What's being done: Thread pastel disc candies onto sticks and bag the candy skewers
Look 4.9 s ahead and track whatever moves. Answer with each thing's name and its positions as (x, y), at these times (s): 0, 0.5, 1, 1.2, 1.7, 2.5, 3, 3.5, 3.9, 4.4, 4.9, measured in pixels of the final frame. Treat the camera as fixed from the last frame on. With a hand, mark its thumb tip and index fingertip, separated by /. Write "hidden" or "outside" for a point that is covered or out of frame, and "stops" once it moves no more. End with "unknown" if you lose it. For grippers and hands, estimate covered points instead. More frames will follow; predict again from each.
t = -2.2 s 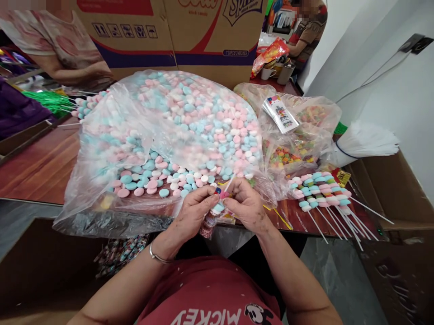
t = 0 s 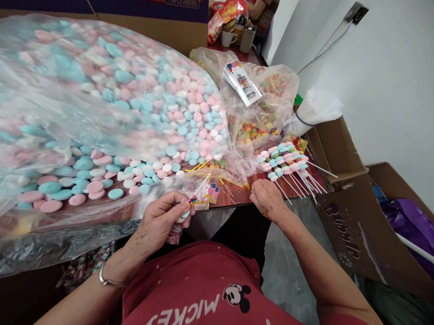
left hand: (189, 202)/(187, 210) (193, 206)/(189, 213) (193, 206)/(189, 214) (194, 206)/(190, 213) (193, 206)/(189, 215) (192, 208)/(189, 215) (189, 208)/(185, 215) (192, 210)/(188, 216) stops
right hand: (254, 191)/(253, 194) (251, 186)/(246, 186) (252, 185)/(249, 187) (253, 185)/(245, 186) (255, 185)/(249, 186) (253, 190)/(253, 189) (255, 194)/(260, 187) (255, 192)/(256, 194) (251, 190)/(246, 190) (259, 183)/(258, 187) (260, 195)/(261, 198)

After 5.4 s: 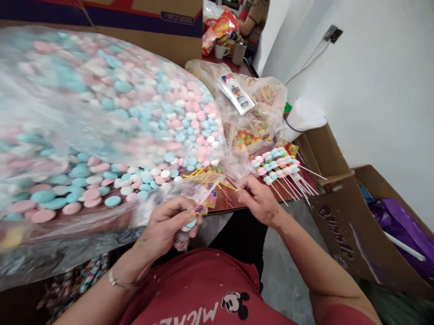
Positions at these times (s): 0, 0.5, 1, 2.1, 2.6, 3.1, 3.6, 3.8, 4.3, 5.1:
bagged pastel candy skewer: (188, 227) (189, 206) (178, 232) (136, 198) hidden hidden hidden hidden hidden hidden
yellow twist tie: (229, 187) (199, 189) hidden hidden hidden hidden hidden hidden hidden hidden
clear printed candy bag: (197, 197) (197, 197) (197, 197) (197, 197) (197, 197) (197, 197) (215, 192) (222, 195) (214, 208) (197, 203)
left hand: (197, 211)/(193, 216) (195, 191)/(191, 193) (205, 223)/(203, 223) (131, 214)/(150, 221) unknown
right hand: (239, 190)/(239, 194) (201, 191)/(199, 197) (199, 218)/(202, 218) (140, 222)/(137, 228) (208, 194)/(209, 198) (212, 185)/(211, 192) (234, 193)/(232, 180) (234, 191)/(232, 181) (230, 194)/(231, 205) (290, 186)/(285, 186)

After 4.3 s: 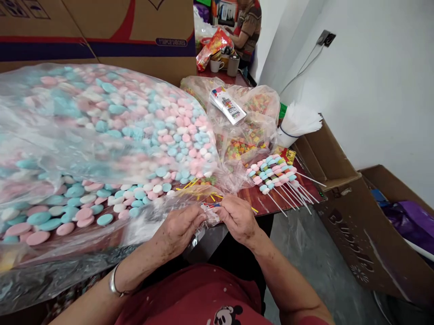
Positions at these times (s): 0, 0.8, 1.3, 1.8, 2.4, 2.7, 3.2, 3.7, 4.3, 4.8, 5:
clear printed candy bag: (205, 222) (186, 218) (165, 221) (163, 219) (164, 223) (168, 224) (171, 223) (175, 228) (195, 213) (141, 183) (143, 187)
pastel candy skewer: (273, 183) (272, 181) (218, 195) (214, 203) (204, 210) (198, 213) (192, 216) (192, 220) (199, 211) (170, 199) (162, 204)
left hand: (203, 215)/(205, 222) (185, 210)/(188, 217) (172, 211)/(169, 225) (170, 212)/(162, 227) (170, 217)/(160, 230) (171, 218)/(162, 228) (168, 220)/(170, 225) (175, 237)/(176, 232) (187, 205)/(204, 187) (126, 174)/(137, 167) (138, 164)/(148, 164)
right hand: (215, 209)/(219, 219) (285, 196)/(281, 195) (249, 200)/(240, 197) (246, 199)/(237, 199) (233, 202)/(229, 206) (227, 202)/(223, 203) (221, 206)/(218, 207) (219, 211)/(217, 213) (208, 212)/(206, 221) (200, 216)/(192, 218) (192, 222)/(184, 224)

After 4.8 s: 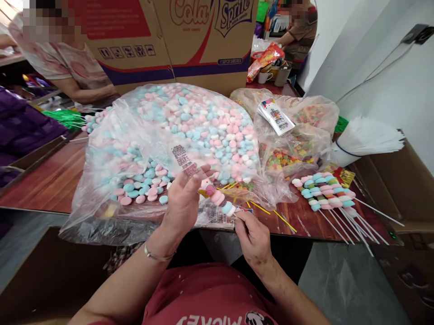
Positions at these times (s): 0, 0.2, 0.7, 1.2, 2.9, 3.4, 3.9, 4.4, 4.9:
clear printed candy bag: (199, 179) (198, 182) (206, 185) (205, 186) (204, 195) (220, 223) (197, 236) (214, 230) (219, 223)
pastel candy skewer: (217, 197) (210, 200) (212, 199) (212, 197) (207, 197) (203, 214) (198, 235) (214, 230) (220, 223)
left hand: (198, 170)/(199, 166) (204, 164)/(206, 164) (211, 168)/(213, 168) (209, 169)/(209, 169) (204, 171)/(203, 182) (227, 224)/(222, 232) (224, 226)/(217, 235) (223, 240)/(221, 240) (215, 225)/(217, 232)
right hand: (238, 220)/(231, 219) (231, 223)/(223, 223) (221, 225)/(217, 233) (225, 221)/(219, 224) (223, 210)/(216, 211) (220, 215)/(226, 219) (221, 227)/(208, 216) (225, 234)/(226, 238) (246, 210)/(242, 216)

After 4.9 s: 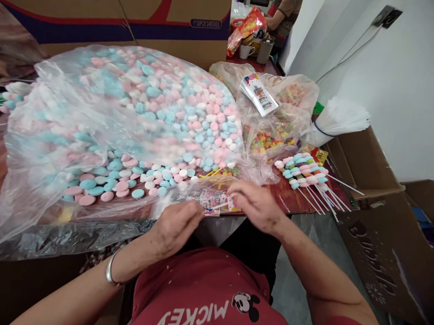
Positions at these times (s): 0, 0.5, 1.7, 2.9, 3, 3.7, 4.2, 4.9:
clear printed candy bag: (204, 211) (172, 211) (183, 209) (203, 196) (203, 198) (202, 195) (185, 213) (191, 190)
pastel candy skewer: (205, 211) (172, 209) (183, 207) (204, 194) (204, 195) (204, 192) (187, 213) (193, 191)
yellow twist tie: hidden hidden (211, 175) (217, 184) (216, 184) (212, 179) (217, 185) (224, 193)
left hand: (200, 214)/(202, 221) (185, 189)/(178, 194) (194, 183)/(188, 189) (213, 179)/(209, 187) (214, 177)/(209, 183) (211, 175)/(208, 182) (214, 213)/(215, 213) (215, 177)/(221, 178)
right hand: (232, 196)/(228, 202) (240, 176)/(231, 169) (216, 181)/(215, 182) (217, 174)/(215, 184) (217, 176)/(215, 186) (215, 179)/(214, 186) (214, 206)/(215, 213) (224, 173)/(222, 178)

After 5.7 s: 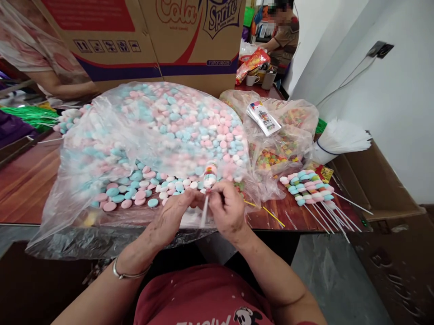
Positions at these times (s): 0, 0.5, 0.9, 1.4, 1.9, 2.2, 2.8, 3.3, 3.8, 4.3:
clear printed candy bag: (216, 212) (216, 212) (216, 212) (216, 212) (229, 209) (233, 206) (229, 212) (228, 207) (224, 213) (225, 217)
right hand: (212, 193)/(208, 198) (204, 223)/(205, 229) (233, 191)/(232, 195) (232, 208)/(232, 208) (239, 206)/(233, 206) (243, 203)/(241, 191) (241, 196)/(242, 211) (237, 207)/(242, 188) (234, 211)/(237, 191) (236, 209)/(232, 212)

